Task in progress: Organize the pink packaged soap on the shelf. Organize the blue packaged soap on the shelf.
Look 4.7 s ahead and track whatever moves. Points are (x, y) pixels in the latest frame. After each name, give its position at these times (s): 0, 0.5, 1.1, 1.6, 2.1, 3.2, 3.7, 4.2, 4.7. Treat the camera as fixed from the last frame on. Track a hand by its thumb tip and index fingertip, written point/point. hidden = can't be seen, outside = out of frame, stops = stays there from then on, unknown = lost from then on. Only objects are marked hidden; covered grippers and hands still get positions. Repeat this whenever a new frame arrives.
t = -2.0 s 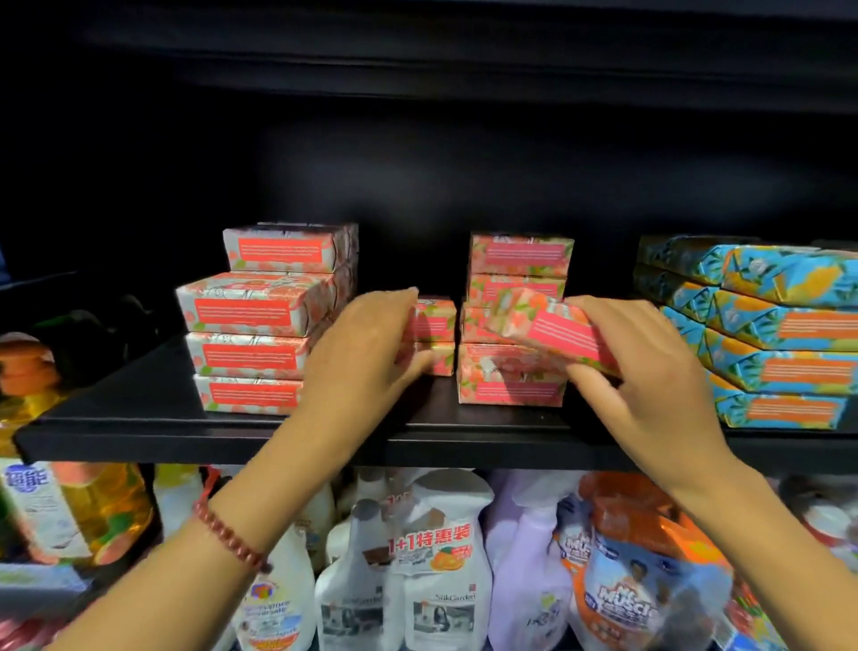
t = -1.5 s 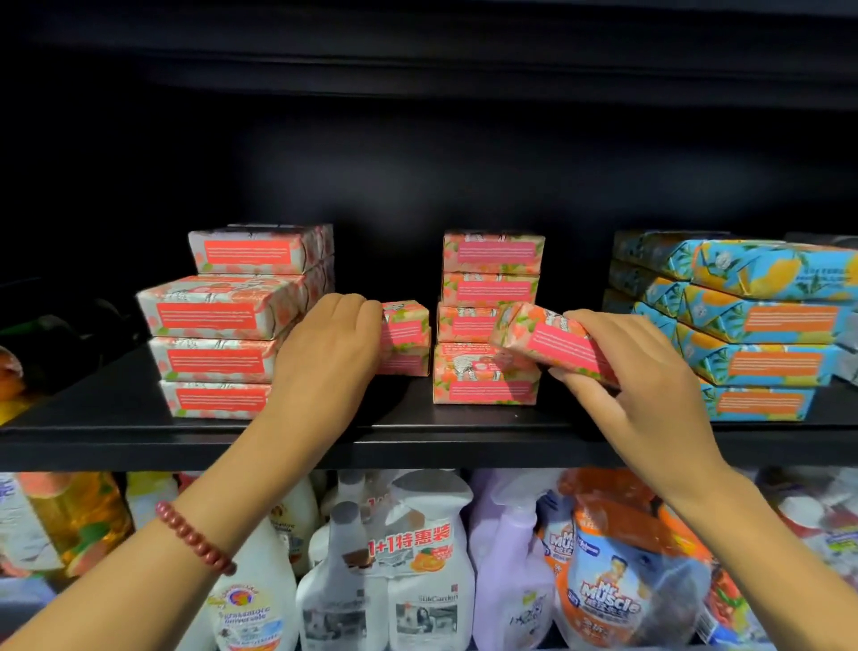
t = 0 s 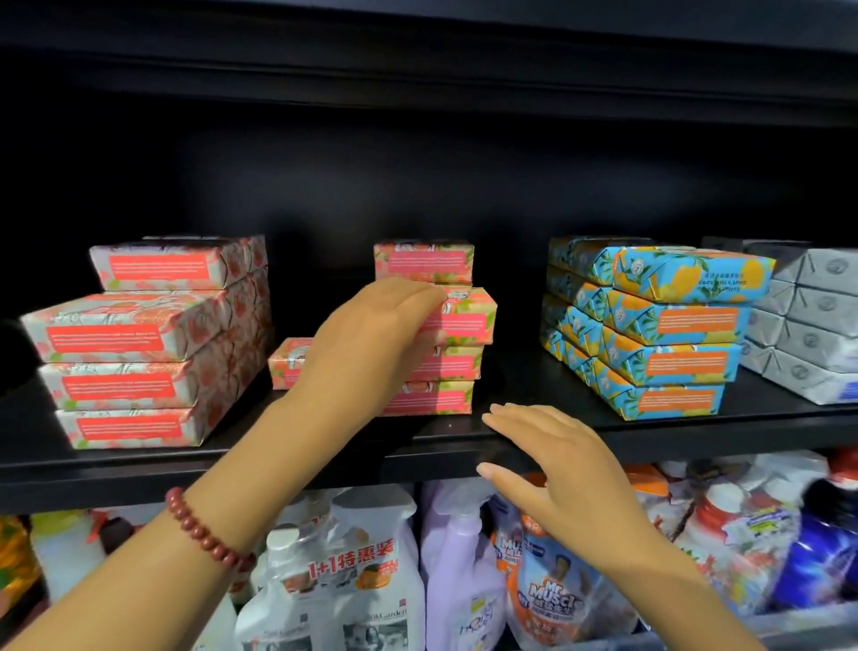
pink packaged soap bar: (456, 315) (436, 319) stops
pink packaged soap bar: (292, 362) (292, 362) (324, 387) (309, 379) (435, 262) (437, 274) stops
blue packaged soap bar: (689, 274) (689, 274) (689, 274) (689, 274) (689, 274) (689, 274) (672, 278) (686, 328) (681, 354)
left hand: (436, 333)/(438, 297) (329, 354)/(332, 326) (350, 396)/(316, 345) (322, 415)/(268, 350) (469, 294)/(416, 229) (578, 395)/(559, 382) (598, 406)/(558, 435) (721, 286)/(666, 357) (720, 372)/(685, 330)
right hand: (479, 463)/(480, 423) (454, 454)/(466, 407) (457, 460)/(464, 412) (454, 456)/(471, 422) (454, 453)/(474, 419) (693, 338)/(697, 309) (694, 320)/(710, 268) (758, 339)/(785, 307) (749, 376)/(725, 272)

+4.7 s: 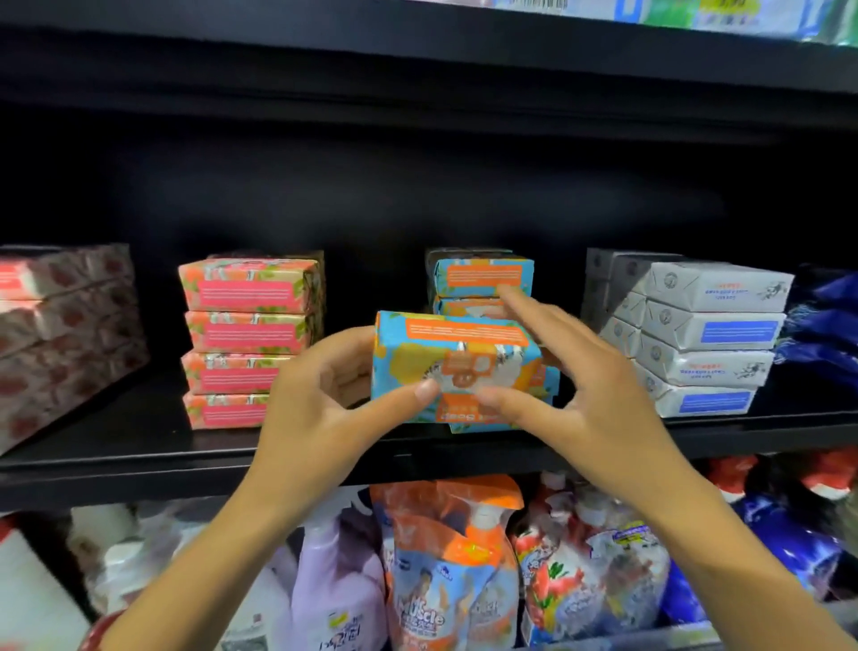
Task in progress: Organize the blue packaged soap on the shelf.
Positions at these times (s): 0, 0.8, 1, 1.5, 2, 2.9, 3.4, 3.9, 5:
blue packaged soap bar: (456, 366) (426, 378) (437, 375) (400, 405) (379, 417) (395, 373) (405, 377) stops
blue packaged soap bar: (476, 309) (476, 309) (476, 309) (476, 309) (476, 309) (476, 309) (501, 326) (481, 352) (463, 374)
left hand: (453, 386)/(434, 344) (408, 390)/(400, 351) (414, 412)/(404, 352) (393, 447)/(369, 362) (381, 444)/(351, 384) (360, 382)/(372, 366) (403, 424)/(391, 445) (457, 342)/(452, 390) (457, 428)/(422, 334)
right hand: (477, 390)/(484, 285) (455, 428)/(478, 298) (446, 409)/(458, 307) (443, 410)/(442, 372) (465, 464)/(466, 441) (454, 471)/(467, 456) (492, 369)/(509, 304) (506, 364)/(503, 340) (468, 415)/(483, 290)

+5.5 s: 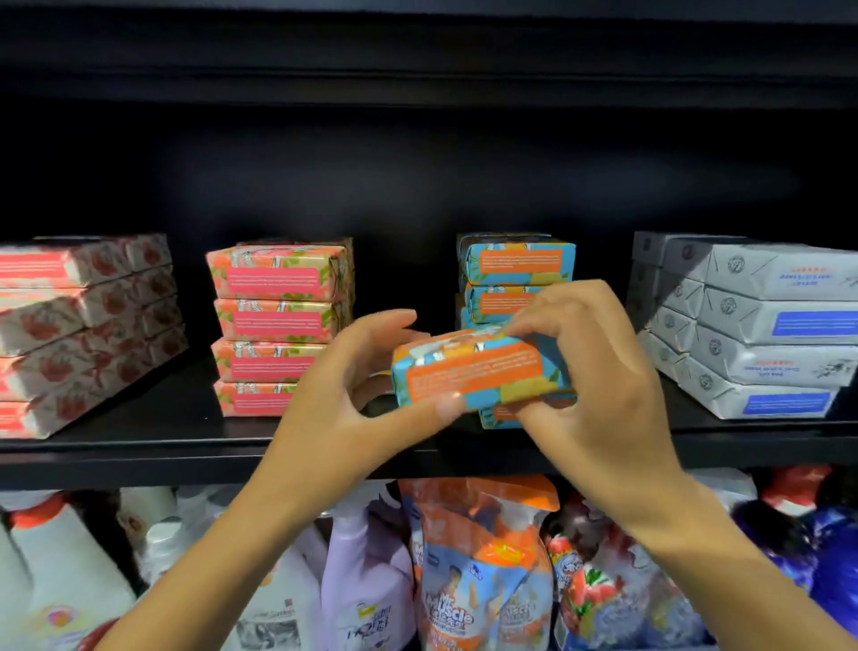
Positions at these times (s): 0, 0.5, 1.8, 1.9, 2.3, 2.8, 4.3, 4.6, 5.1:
blue packaged soap bar: (479, 370) (399, 365) (425, 333) (427, 335) (432, 330) (406, 326) stops
blue packaged soap bar: (537, 358) (537, 358) (537, 358) (537, 358) (537, 358) (537, 358) (487, 372) (468, 376) (473, 385)
left hand: (470, 429)/(430, 314) (411, 385)/(367, 326) (397, 386)/(394, 330) (385, 397)/(394, 334) (378, 377)/(399, 341) (438, 400)/(430, 387) (469, 416)/(459, 339) (471, 439)/(444, 327) (457, 434)/(430, 316)
right hand: (509, 379)/(508, 325) (479, 431)/(481, 387) (474, 468)/(472, 441) (475, 468)/(471, 441) (477, 458)/(471, 440) (491, 435)/(487, 426) (545, 376)/(520, 346) (475, 440)/(503, 291) (481, 396)/(494, 349)

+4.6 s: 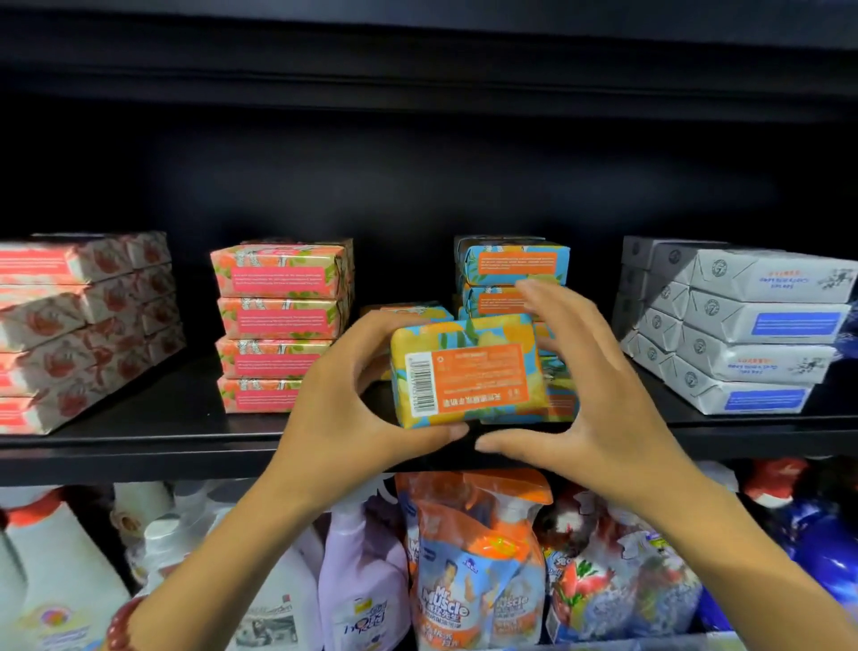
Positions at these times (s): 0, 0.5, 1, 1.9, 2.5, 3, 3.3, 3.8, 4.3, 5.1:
blue packaged soap bar: (469, 370) (474, 379) (424, 353) (418, 296) (428, 299) (431, 296) (414, 297) stops
blue packaged soap bar: (559, 403) (559, 403) (559, 403) (559, 403) (559, 403) (559, 403) (559, 403) (531, 398) (513, 390) (475, 380)
left hand: (473, 430)/(448, 323) (460, 424)/(433, 314) (431, 400)/(393, 321) (423, 321)/(384, 277) (418, 306)/(394, 288) (394, 335)/(398, 296) (434, 385)/(425, 384) (433, 409)/(426, 422) (483, 381)/(479, 371) (464, 360)/(446, 348)
right hand: (477, 431)/(502, 291) (481, 391)/(494, 345) (482, 412)/(490, 363) (477, 475)/(489, 452) (473, 475)/(486, 452) (472, 475)/(485, 455) (521, 413)/(518, 396) (527, 425)/(517, 358) (496, 426)/(522, 344) (492, 408)/(509, 354)

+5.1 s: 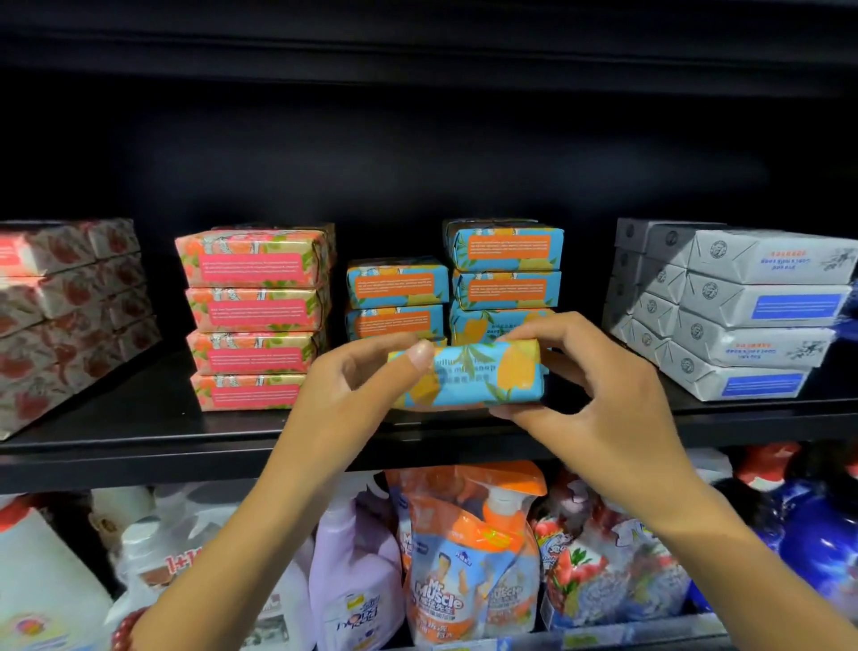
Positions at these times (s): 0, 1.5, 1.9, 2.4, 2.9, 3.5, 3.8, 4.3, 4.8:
blue packaged soap bar: (466, 375) (467, 376) (458, 361) (387, 214) (389, 227) (399, 246) (405, 245) (416, 244) (422, 242)
left hand: (454, 352)/(435, 338) (454, 435)/(420, 333) (450, 400)/(421, 308) (389, 250)/(344, 165) (389, 251)/(348, 161) (353, 264)/(355, 241) (356, 276)/(359, 248) (377, 297)/(373, 251) (401, 294)/(402, 235)
right hand: (484, 402)/(502, 344) (470, 440)/(487, 310) (462, 400)/(493, 297) (447, 444)/(444, 386) (457, 454)/(441, 392) (455, 449)/(453, 415) (455, 449)/(453, 413) (457, 450)/(455, 414) (463, 424)/(458, 386)

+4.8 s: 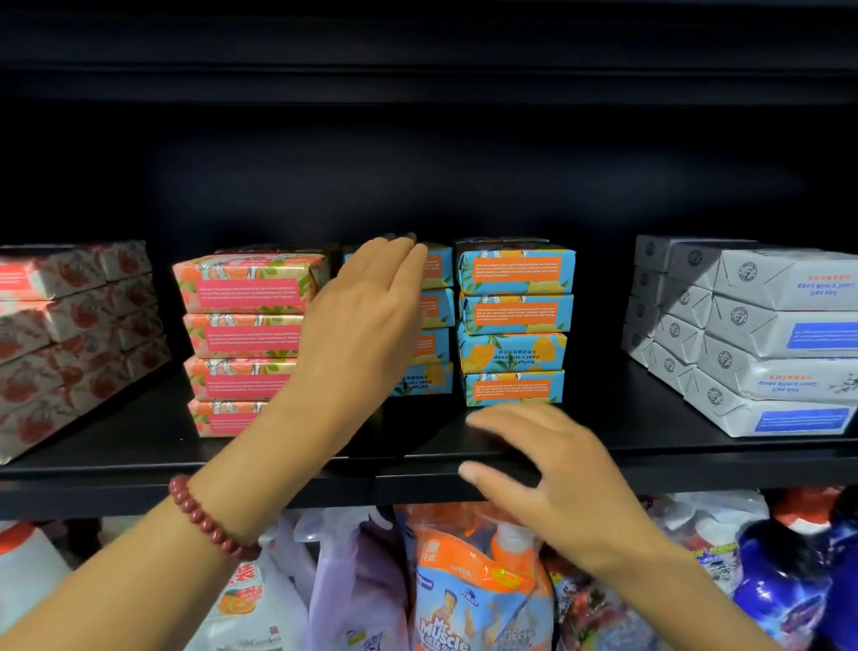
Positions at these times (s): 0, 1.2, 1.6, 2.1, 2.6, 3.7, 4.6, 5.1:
blue packaged soap bar: (426, 264) (393, 270) stops
blue packaged soap bar: (517, 270) (467, 382) (478, 391) (478, 404) (479, 422) (411, 408) (383, 393) (383, 393)
blue packaged soap bar: (516, 313) (516, 313) (516, 313) (516, 313) (516, 313) (516, 313) (508, 308) (516, 349)
left hand: (404, 318)/(404, 257) (449, 370)/(459, 375) (473, 414)/(443, 362) (466, 467)/(437, 367) (470, 511)/(438, 339) (406, 442)/(398, 408) (462, 448)/(442, 452) (449, 397)/(448, 418)
right hand: (464, 462)/(462, 417) (471, 406)/(483, 372) (478, 425)/(496, 343) (479, 479)/(499, 337) (465, 454)/(485, 392) (490, 483)/(489, 437) (507, 342)/(519, 274) (547, 361)/(544, 328)

